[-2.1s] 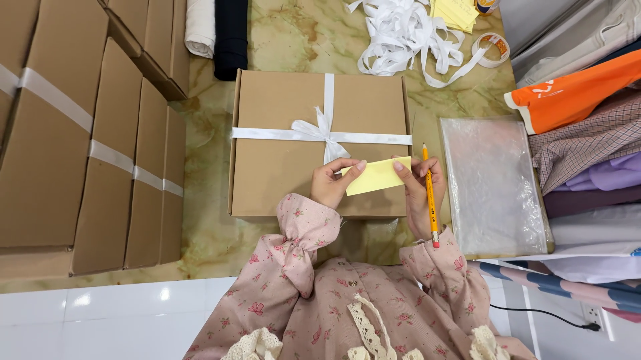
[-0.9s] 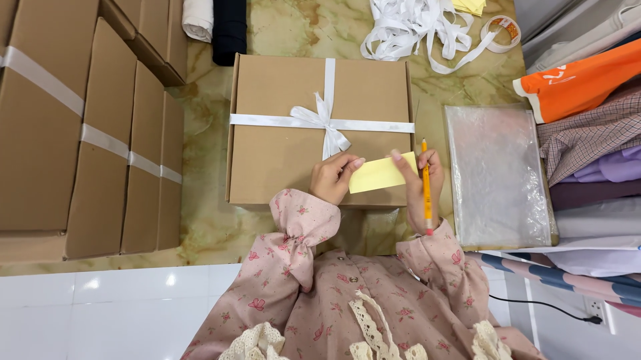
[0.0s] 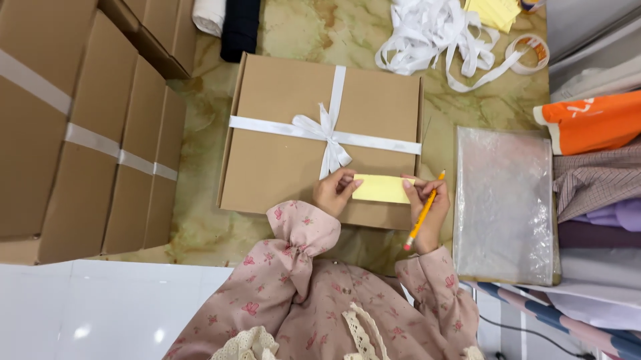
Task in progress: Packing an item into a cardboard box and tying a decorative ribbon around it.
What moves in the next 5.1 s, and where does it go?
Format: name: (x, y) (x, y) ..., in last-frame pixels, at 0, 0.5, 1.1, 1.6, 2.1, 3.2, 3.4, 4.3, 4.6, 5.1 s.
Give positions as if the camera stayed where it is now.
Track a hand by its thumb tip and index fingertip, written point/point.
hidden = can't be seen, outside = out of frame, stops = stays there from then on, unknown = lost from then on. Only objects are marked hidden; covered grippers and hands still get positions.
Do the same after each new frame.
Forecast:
yellow pencil with red eraser: (425, 211) (448, 209) (416, 205) (414, 190) (403, 189) (403, 191) (407, 191) (407, 192) (408, 193) (412, 193)
left hand: (360, 182)/(356, 175) (357, 186)/(355, 181) (356, 188)/(349, 176) (357, 193)/(343, 177) stops
right hand: (405, 180)/(426, 191) (447, 182)/(432, 186) (374, 172)/(377, 177) (365, 175)/(372, 185) (362, 174)/(369, 188) (363, 176)/(370, 189) (364, 176)/(370, 189) (366, 178)/(373, 190) stops

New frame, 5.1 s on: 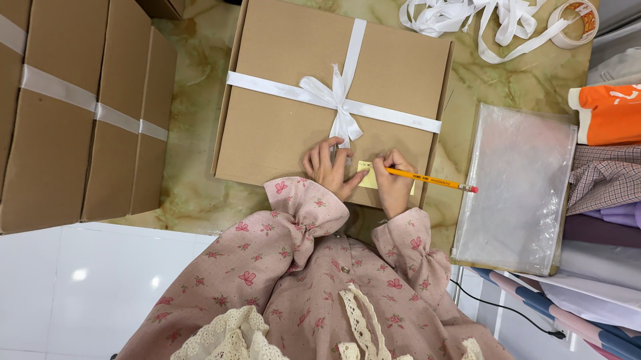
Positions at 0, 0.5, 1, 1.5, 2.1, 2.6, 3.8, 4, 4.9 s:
yellow pencil with red eraser: (425, 178) (432, 179) (427, 181) (429, 182) (426, 186) (432, 184) (447, 191) (448, 187) (443, 190)
right hand: (381, 158)/(386, 171) (386, 160)/(392, 172) (383, 157)/(390, 174) (388, 159)/(393, 174) (390, 160)/(394, 176) (393, 163)/(398, 178) (404, 161)/(407, 175) (402, 159)/(406, 175) (403, 163)/(407, 180)

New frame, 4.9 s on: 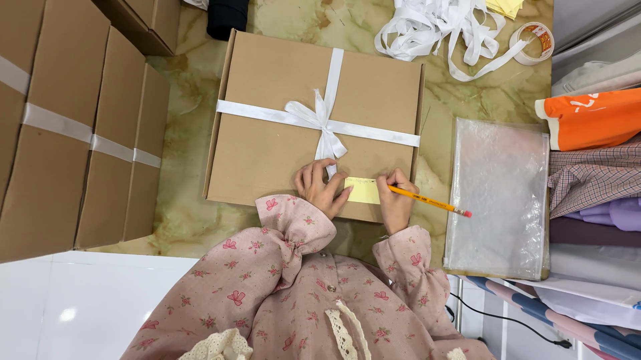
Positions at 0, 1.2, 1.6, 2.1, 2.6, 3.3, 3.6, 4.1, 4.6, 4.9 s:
yellow pencil with red eraser: (424, 199) (425, 206) (427, 205) (429, 204) (430, 206) (440, 211) (444, 208) (433, 206) stops
right hand: (385, 175)/(389, 191) (387, 176)/(392, 194) (388, 177)/(393, 195) (390, 179)/(395, 194) (393, 178)/(396, 194) (400, 178)/(402, 191) stops

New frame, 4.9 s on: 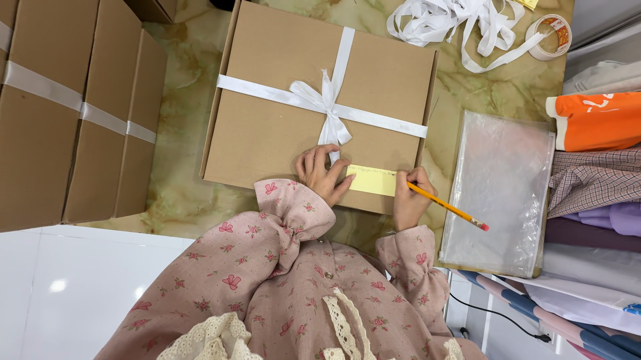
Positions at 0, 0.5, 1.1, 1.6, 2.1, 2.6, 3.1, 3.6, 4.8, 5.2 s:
yellow pencil with red eraser: (442, 202) (441, 204) (442, 203) (416, 193) (399, 190) (401, 187) (405, 186) (424, 189) stops
left hand: (353, 176)/(346, 166) (353, 175)/(347, 165) (353, 175)/(346, 165) (358, 182)/(349, 165) (356, 182)/(347, 166) (356, 182)/(347, 166) (356, 182)/(348, 166) (358, 183)/(348, 167) (358, 184)/(342, 185) (359, 185)/(343, 184)
right hand: (405, 172)/(407, 187) (407, 172)/(408, 188) (408, 172)/(409, 187) (366, 161)/(376, 175) (363, 164)/(366, 182) (362, 168)/(368, 182) (367, 167)/(371, 182) (375, 162)/(380, 176) (388, 163)/(399, 171) (374, 163)/(381, 173)

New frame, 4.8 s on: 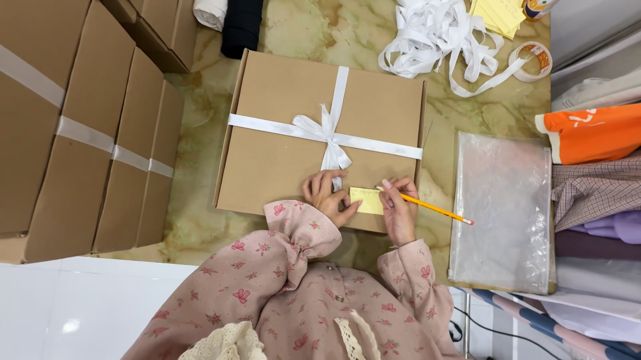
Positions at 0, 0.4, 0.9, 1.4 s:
yellow pencil with red eraser: (425, 205) (423, 205) (436, 212) (447, 196)
right hand: (384, 182)/(395, 189) (372, 183)/(379, 192) (398, 179)/(404, 189) (394, 177)/(405, 189)

